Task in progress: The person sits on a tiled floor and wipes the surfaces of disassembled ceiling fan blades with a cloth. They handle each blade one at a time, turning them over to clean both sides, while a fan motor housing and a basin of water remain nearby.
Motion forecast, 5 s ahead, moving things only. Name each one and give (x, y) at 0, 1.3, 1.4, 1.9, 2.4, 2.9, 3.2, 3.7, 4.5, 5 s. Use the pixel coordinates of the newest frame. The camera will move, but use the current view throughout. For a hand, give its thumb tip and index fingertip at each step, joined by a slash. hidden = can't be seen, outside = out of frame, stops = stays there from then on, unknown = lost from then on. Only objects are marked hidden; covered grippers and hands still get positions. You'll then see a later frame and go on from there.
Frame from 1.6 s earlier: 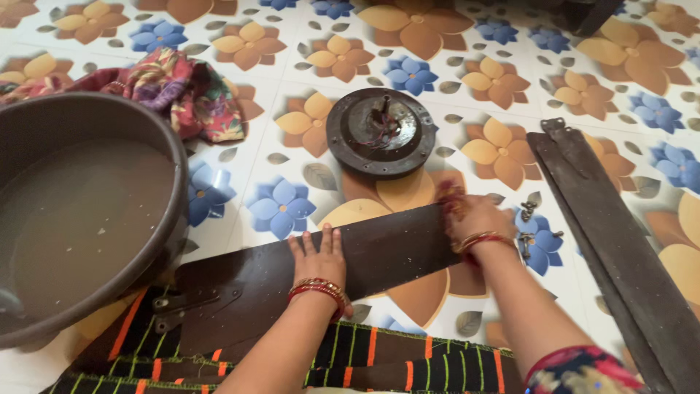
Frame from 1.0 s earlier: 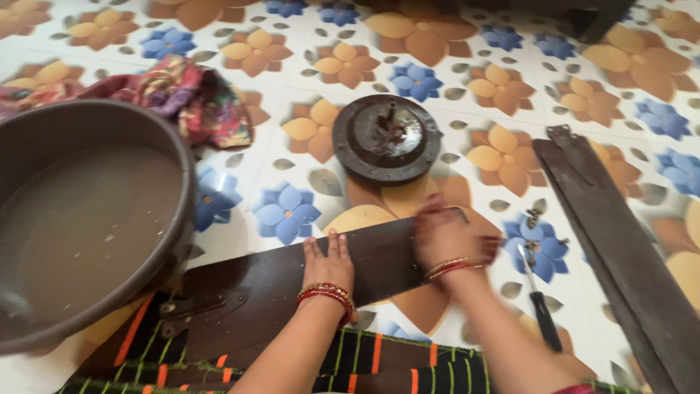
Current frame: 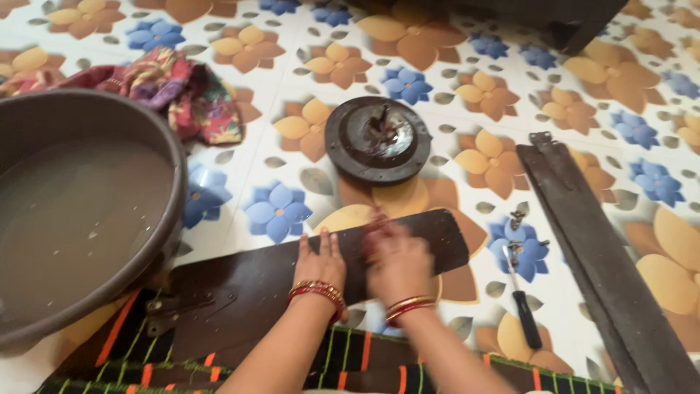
dark brown fan blade: (317, 269) (341, 264) (344, 263) (347, 243) (337, 224) (341, 225) (338, 225) (345, 221) (342, 218) (353, 180)
maroon and yellow cloth: (378, 233) (433, 230) (434, 229) (448, 222) (285, 203) (252, 193) (407, 195) (218, 190) (409, 222) (443, 233)
left hand: (338, 325)/(332, 236) (262, 262)/(230, 247) (239, 269)/(212, 272) (218, 229)/(199, 250) (186, 185)/(210, 202) (188, 185)/(222, 205) (202, 181)/(227, 204) (179, 178)/(235, 196) (218, 173)/(231, 180) (218, 171)/(223, 157)
right hand: (377, 264)/(376, 236) (435, 262)/(434, 228) (436, 260)/(436, 228) (445, 242)/(454, 216) (300, 244)/(295, 209) (263, 236)/(258, 206) (397, 208)/(408, 183) (224, 239)/(217, 199) (402, 251)/(417, 217) (461, 212)/(449, 212)

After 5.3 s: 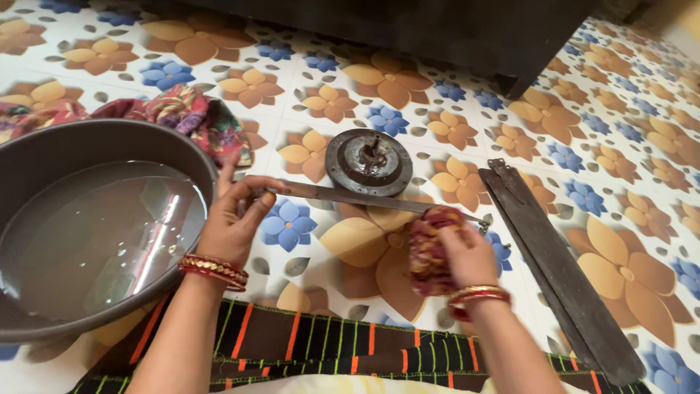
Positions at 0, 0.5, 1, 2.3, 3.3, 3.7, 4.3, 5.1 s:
dark brown fan blade: (366, 199) (354, 224) (360, 225) (376, 220) (395, 214) (391, 215) (371, 229) (371, 249)
maroon and yellow cloth: (433, 252) (386, 214) (370, 215) (289, 203) (342, 200) (324, 211) (389, 222) (403, 247)
left hand: (275, 196)/(280, 186) (260, 193)/(268, 200) (264, 198)/(278, 205) (267, 204)/(294, 203) (279, 198)/(305, 201) (283, 198)/(307, 206) (281, 212)/(291, 213) (341, 293)/(319, 225)
right hand: (443, 224)/(444, 223) (404, 195)/(391, 189) (363, 219)/(376, 202) (288, 237)/(294, 218) (347, 198)/(346, 186) (324, 232)/(331, 210) (382, 231)/(387, 215) (412, 231)/(405, 229)

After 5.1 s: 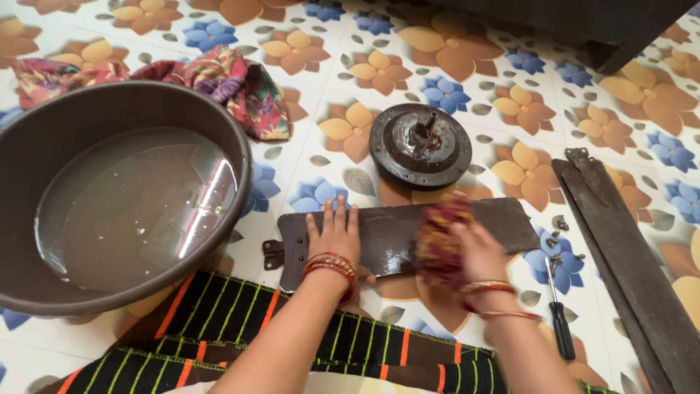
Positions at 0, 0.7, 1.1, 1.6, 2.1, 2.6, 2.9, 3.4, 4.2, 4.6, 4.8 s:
dark brown fan blade: (405, 239) (411, 240) (410, 241) (410, 237) (417, 238) (393, 247) (357, 255) (366, 248) (366, 257) stops
maroon and yellow cloth: (443, 241) (383, 243) (390, 225) (383, 215) (459, 208) (486, 232) (455, 233) (501, 219) (474, 214) (435, 219) (490, 200)
left hand: (367, 284)/(349, 206) (366, 296)/(349, 214) (367, 292)/(352, 209) (371, 286)/(347, 197) (375, 287)/(355, 200) (341, 283)/(334, 211) (408, 261)/(393, 211) (404, 262)/(405, 240) (401, 281)/(402, 244) (409, 256)/(406, 241) (410, 254)/(406, 244)
right hand: (456, 224)/(447, 219) (385, 273)/(384, 248) (395, 241)/(389, 221) (387, 227)/(376, 214) (455, 215)/(447, 201) (493, 238)/(498, 215) (462, 242)/(454, 232) (481, 235)/(476, 224) (476, 230)/(473, 221) (446, 238)/(441, 224) (483, 209)/(484, 199)

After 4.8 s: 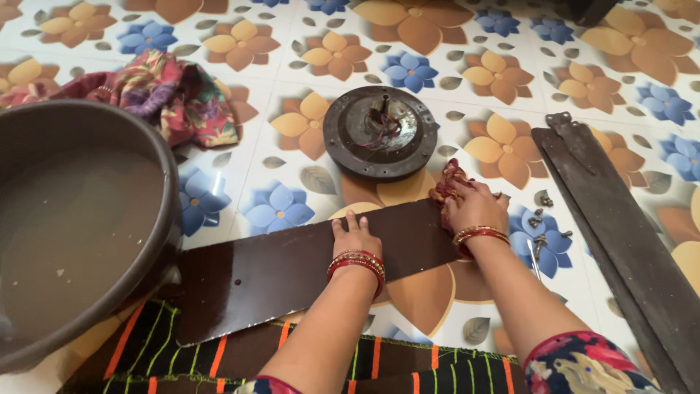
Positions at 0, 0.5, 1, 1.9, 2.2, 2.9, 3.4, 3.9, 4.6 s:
maroon and yellow cloth: (450, 186) (435, 189) (407, 219) (379, 212) (456, 188) (434, 238) (460, 198) (451, 200) (406, 215)
left hand: (368, 255)/(366, 244) (369, 252)/(367, 236) (371, 236)/(364, 213) (368, 239)/(360, 219) (364, 243)/(361, 226) (367, 284)/(367, 238) (371, 294)/(363, 219) (366, 290)/(360, 226) (363, 253)/(360, 238)
right hand: (443, 197)/(443, 185) (434, 203)/(434, 184) (419, 231)/(415, 217) (391, 231)/(377, 219) (454, 206)/(448, 192) (461, 203)/(475, 187) (446, 195)/(449, 182) (446, 200)/(446, 183) (401, 241)/(400, 220)

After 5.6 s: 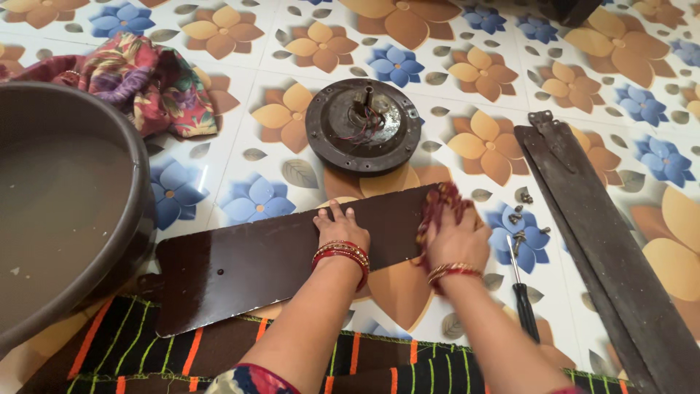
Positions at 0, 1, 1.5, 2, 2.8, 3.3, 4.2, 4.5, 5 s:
dark brown fan blade: (308, 252) (327, 228) (362, 230) (370, 201) (338, 163) (316, 178) (292, 171) (227, 70) (215, 99)
maroon and yellow cloth: (441, 217) (439, 257) (435, 255) (429, 238) (294, 154) (382, 195) (468, 216) (502, 219) (451, 199)
left hand: (355, 233)/(346, 211) (231, 254)/(198, 273) (222, 238)/(199, 264) (245, 208)/(245, 198) (127, 106)/(163, 147) (120, 115)/(146, 145) (35, 105)/(83, 131) outside (134, 164)/(125, 153)
right hand: (434, 222)/(446, 204) (474, 238)/(441, 233) (463, 238)/(434, 237) (480, 228)/(445, 220) (303, 181)/(321, 153) (384, 186)/(387, 185) (502, 191)/(477, 197) (551, 202)/(521, 185) (496, 181)/(454, 182)

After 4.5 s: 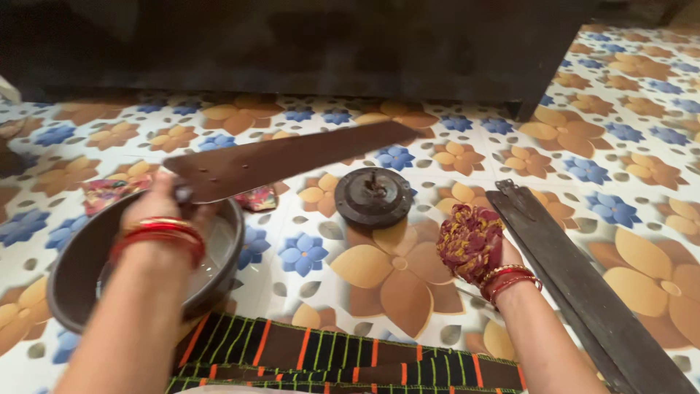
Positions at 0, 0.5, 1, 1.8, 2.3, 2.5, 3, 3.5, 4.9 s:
dark brown fan blade: (279, 159) (266, 179) (290, 190) (301, 195) (302, 204) stops
maroon and yellow cloth: (469, 242) (434, 233) (423, 259) (447, 249) (449, 263) (441, 275) stops
dusty brown fan blade: (585, 285) (585, 285) (585, 285) (585, 285) (585, 285) (585, 285) (581, 269) (581, 262) (455, 191)
left hand: (163, 171)/(174, 177) (229, 209)/(222, 205) (272, 235)/(275, 234) (319, 238)/(318, 242) (403, 248)/(400, 247) (447, 240)/(445, 237) (514, 233)/(501, 234) (476, 228)/(472, 228) (314, 165)/(336, 182)
right hand: (482, 215)/(462, 207) (444, 204)/(424, 211) (436, 220)/(426, 212) (479, 214)/(453, 229) (492, 227)/(474, 239) (517, 228)/(513, 229) (565, 293)/(613, 263) (569, 294)/(610, 256) (494, 225)/(540, 184)

